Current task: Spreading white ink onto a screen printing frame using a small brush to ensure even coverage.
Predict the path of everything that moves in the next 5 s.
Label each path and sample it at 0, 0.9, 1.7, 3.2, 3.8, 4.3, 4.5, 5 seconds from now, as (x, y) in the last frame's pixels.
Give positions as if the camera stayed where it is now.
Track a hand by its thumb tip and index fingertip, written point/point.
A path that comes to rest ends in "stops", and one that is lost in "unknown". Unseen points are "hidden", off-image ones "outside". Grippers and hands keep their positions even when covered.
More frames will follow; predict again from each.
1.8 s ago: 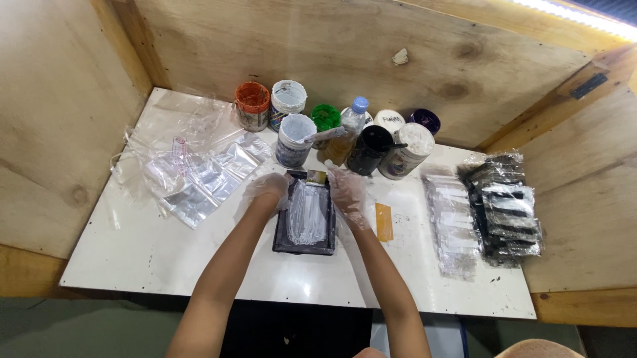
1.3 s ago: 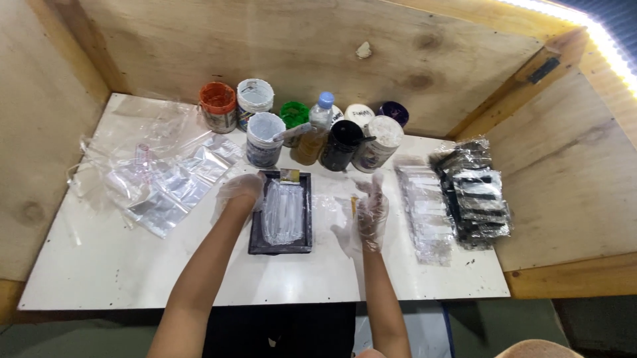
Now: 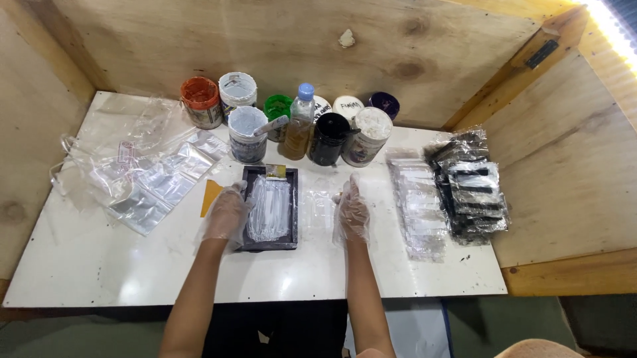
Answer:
black screen printing frame: (269, 208) (270, 208) (265, 206) (233, 202) (232, 203) (228, 203) (236, 206) (250, 206)
left hand: (251, 205)/(242, 189) (254, 202)/(244, 190) (230, 199)/(237, 193) (218, 201)/(205, 187) (206, 201)/(200, 191) (220, 193)/(210, 192) (230, 198)/(219, 191) (236, 201)/(223, 187)
right hand: (340, 191)/(347, 177) (340, 195)/(351, 179) (329, 200)/(344, 185) (340, 199)/(349, 184) (348, 193)/(354, 177) (355, 190)/(363, 176) stops

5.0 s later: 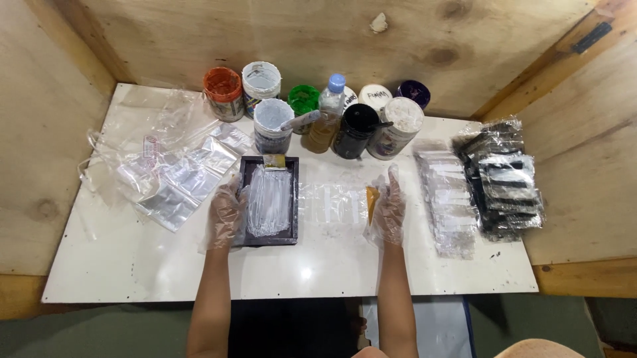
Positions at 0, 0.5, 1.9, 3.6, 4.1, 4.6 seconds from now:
black screen printing frame: (268, 200) (268, 201) (269, 203) (281, 202) stops
small yellow ink spreader: (274, 161) (274, 161) (274, 161) (252, 210) (239, 219) (256, 188)
left hand: (254, 196)/(241, 181) (255, 193)/(243, 179) (243, 184)/(246, 175) (230, 185)/(237, 179) stops
right hand: (380, 183)/(387, 169) (382, 186)/(389, 170) (350, 172)/(344, 166) (297, 208)/(291, 195) (290, 215)/(293, 209) (292, 187)/(283, 191)

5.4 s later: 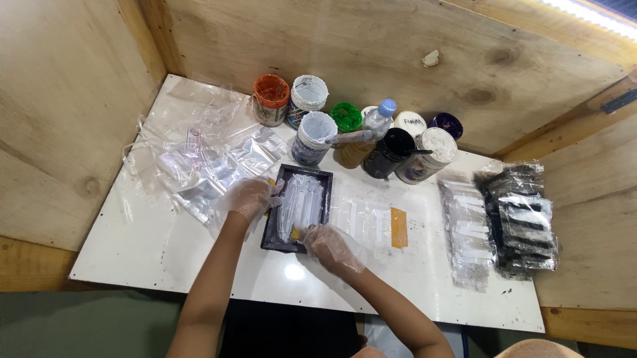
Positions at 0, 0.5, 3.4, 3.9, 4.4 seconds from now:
small yellow ink spreader: (300, 234) (307, 198) (291, 233) (305, 191) (299, 192)
right hand: (306, 239)/(305, 227) (311, 201)/(320, 194) (299, 231)/(303, 226) (313, 186)/(306, 194) (297, 193)/(299, 196)

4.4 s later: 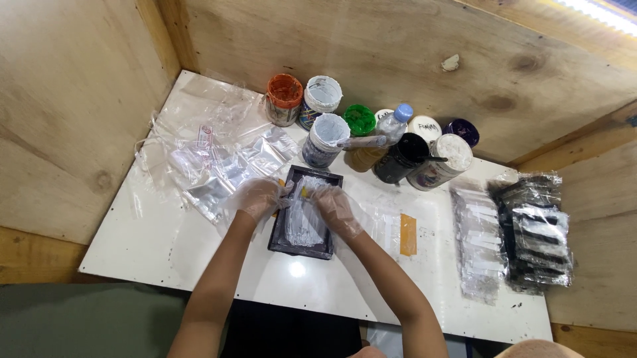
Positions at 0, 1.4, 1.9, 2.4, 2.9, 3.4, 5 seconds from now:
black screen printing frame: (307, 213) (309, 210) (309, 209) (311, 209) (315, 210) (311, 211) (260, 228)
small yellow ink spreader: (309, 193) (326, 174) (288, 187) stops
clear plastic sheet with white stripes: (370, 225) (370, 225) (370, 225) (370, 225) (370, 225) (370, 225) (355, 219)
left hand: (265, 184)/(268, 179) (265, 182)/(272, 179) (265, 180)/(274, 182) (284, 192)/(291, 191) (301, 196)/(286, 185) (283, 199)/(278, 198) (229, 221)/(230, 210)
right hand: (307, 194)/(308, 197) (323, 170)/(326, 165) (353, 176)/(353, 175) (411, 221)/(412, 199) (403, 222)/(409, 210) (415, 217)/(407, 213) (400, 214)/(402, 209)

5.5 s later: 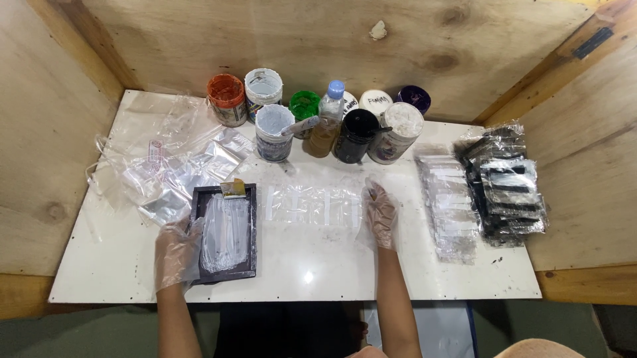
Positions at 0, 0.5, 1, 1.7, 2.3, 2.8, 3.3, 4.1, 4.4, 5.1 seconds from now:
clear plastic sheet with white stripes: (314, 206) (314, 206) (312, 204) (329, 204) (335, 200) (339, 197) (369, 181) (445, 183) (440, 187) (439, 191)
left hand: (204, 229)/(196, 221) (205, 224)/(189, 211) (189, 224)/(194, 217) (275, 191)/(271, 181) (275, 200)/(277, 171) (281, 169)/(279, 171) (330, 164)/(323, 169) (442, 121)/(433, 119) (457, 113)/(447, 111) (449, 122)/(445, 124)
right hand: (362, 188)/(367, 180) (362, 189)/(365, 180) (371, 193)/(367, 178) (377, 183)/(386, 178) (427, 202)/(408, 180) (427, 204)/(422, 193) (419, 199)/(434, 190) (477, 220)/(499, 220) (480, 223)/(491, 222) (474, 229)/(488, 236)

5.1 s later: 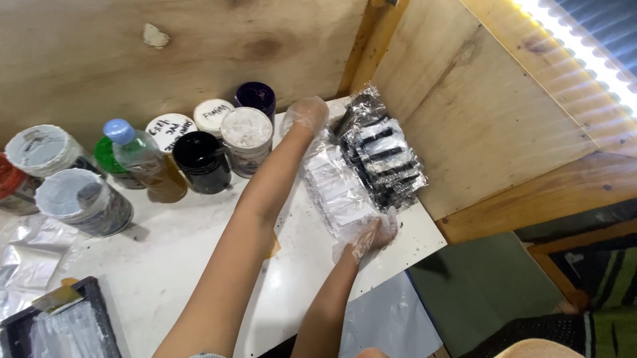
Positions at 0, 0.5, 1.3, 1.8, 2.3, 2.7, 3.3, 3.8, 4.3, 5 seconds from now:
black screen printing frame: (62, 333) (62, 333) (62, 333) (62, 333) (62, 333) outside outside (209, 293) (265, 256) (252, 281)
clear plastic sheet with white stripes: (335, 182) (335, 189) (317, 217) stops
left hand: (317, 111)/(314, 115) (311, 122)/(310, 125) (306, 174)/(301, 157) (59, 319)/(45, 298) outside outside outside (183, 301)/(175, 286) (252, 267)/(241, 251) (125, 285)/(148, 247)
right hand: (375, 211)/(390, 212) (376, 218)/(394, 220) (382, 240)/(412, 251) (329, 235)/(356, 230) (273, 240)/(282, 227) (301, 209)/(327, 210) (303, 203)/(324, 205) (313, 261)/(296, 223) (340, 267)/(329, 232) (240, 275)/(238, 250)

